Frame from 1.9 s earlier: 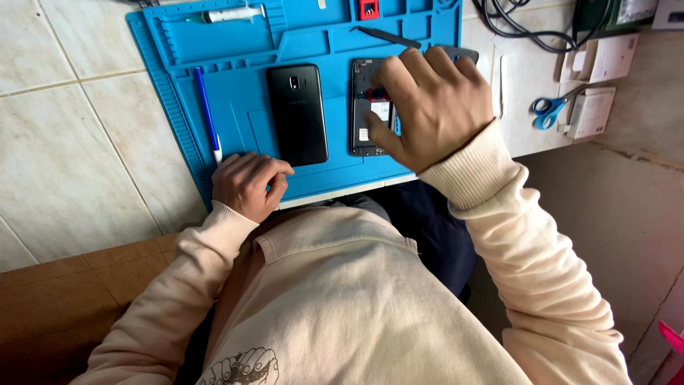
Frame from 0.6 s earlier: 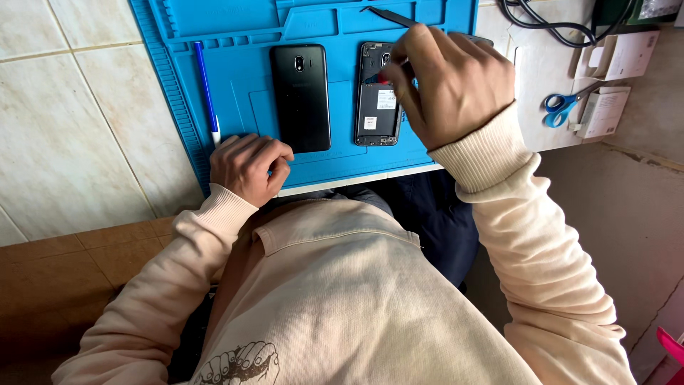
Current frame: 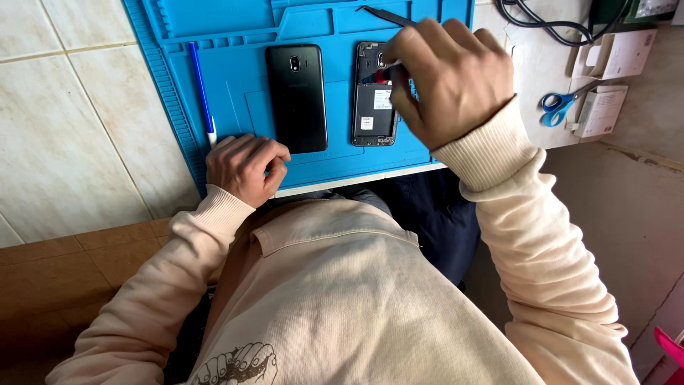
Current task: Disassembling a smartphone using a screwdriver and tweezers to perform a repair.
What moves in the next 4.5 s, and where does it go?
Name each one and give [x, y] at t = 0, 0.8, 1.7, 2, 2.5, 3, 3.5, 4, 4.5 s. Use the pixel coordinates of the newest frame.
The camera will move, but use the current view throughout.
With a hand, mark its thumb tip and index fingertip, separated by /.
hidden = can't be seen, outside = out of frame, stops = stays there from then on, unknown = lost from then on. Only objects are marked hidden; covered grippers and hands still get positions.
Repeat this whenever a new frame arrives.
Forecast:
red and black screwdriver: [387, 74] [397, 67] [392, 70] [392, 72] [393, 76] [401, 74] [402, 71] [418, 51] [401, 24]
right hand: [402, 68]/[396, 57] [369, 69]/[405, 55] [413, 75]/[406, 48] [407, 88]/[404, 51] [409, 71]/[409, 60] [379, 74]/[417, 57] [410, 65]/[422, 64] [436, 79]/[457, 64] [427, 32]/[424, 16]

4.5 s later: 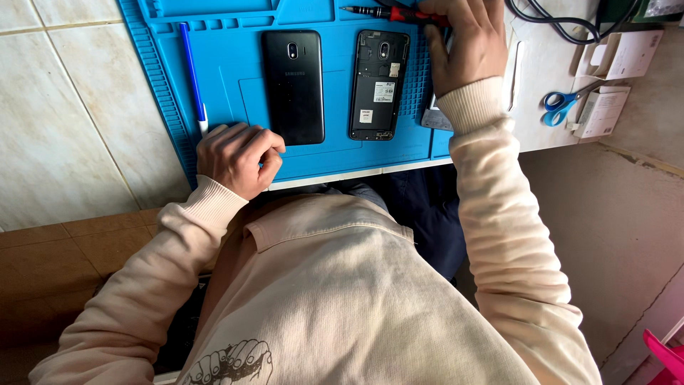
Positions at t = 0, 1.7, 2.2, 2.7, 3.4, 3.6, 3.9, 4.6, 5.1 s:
red and black screwdriver: [404, 15] [393, 26] stops
black curved tweezers: [392, 3] [392, 3] [394, 1] outside [392, 97] [387, 93] stops
right hand: [431, 25]/[428, 8] [407, 10]/[420, 5] unknown

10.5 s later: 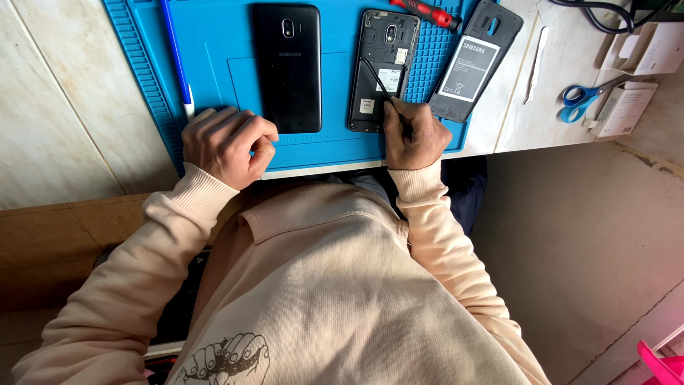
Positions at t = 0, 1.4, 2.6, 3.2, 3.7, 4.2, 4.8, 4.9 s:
black curved tweezers: [386, 92] outside [451, 2] [453, 5] [490, 8] [458, 87] outside outside
right hand: [391, 105]/[393, 108] outside/[448, 4] outside/[444, 3] outside/[448, 3] outside/[479, 8] [473, 99]/[470, 94] [436, 14]/[443, 5] [435, 17]/[445, 11]

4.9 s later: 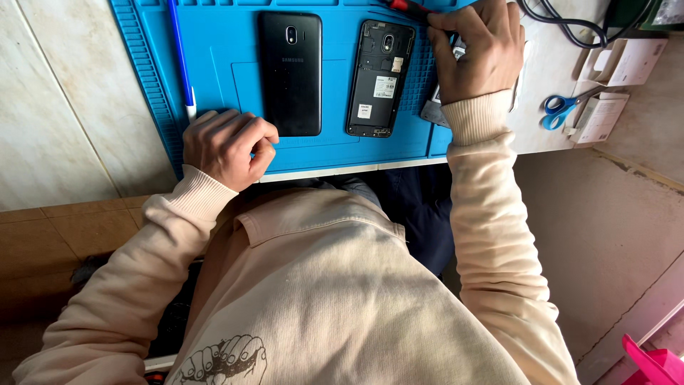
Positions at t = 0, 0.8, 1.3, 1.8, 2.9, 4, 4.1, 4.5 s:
red and black screwdriver: [403, 4] [425, 10] [438, 13] [513, 78] [465, 129] [452, 126] stops
black curved tweezers: [419, 12] [395, 8] [394, 15] [394, 15] hidden hidden hidden hidden
right hand: [430, 29]/[440, 24] [405, 7]/[423, 11] [428, 21]/[457, 11] [537, 99]/[554, 90] [507, 150]/[517, 150] [483, 136]/[496, 144] [484, 136]/[497, 144] [465, 141]/[488, 147]

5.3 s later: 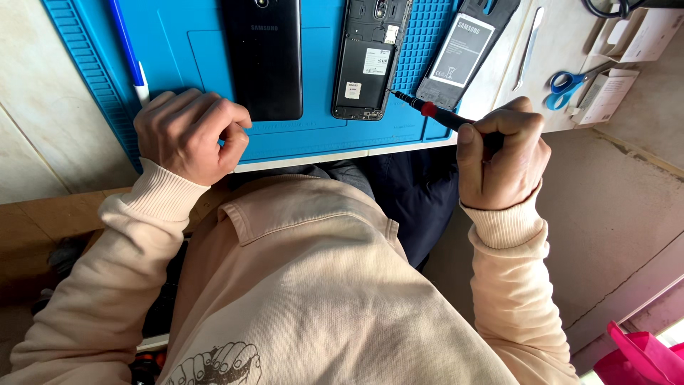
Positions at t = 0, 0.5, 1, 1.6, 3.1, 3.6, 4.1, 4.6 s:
red and black screwdriver: [442, 115] [444, 115] [444, 114] [444, 114] [421, 110] [425, 114] [412, 111] [425, 112]
right hand: [469, 124]/[486, 130] [477, 121]/[491, 127] [477, 122]/[491, 127] [477, 119]/[493, 126] [430, 107]/[454, 128] [410, 128]/[455, 118] [424, 108]/[435, 119] [407, 136]/[453, 105]

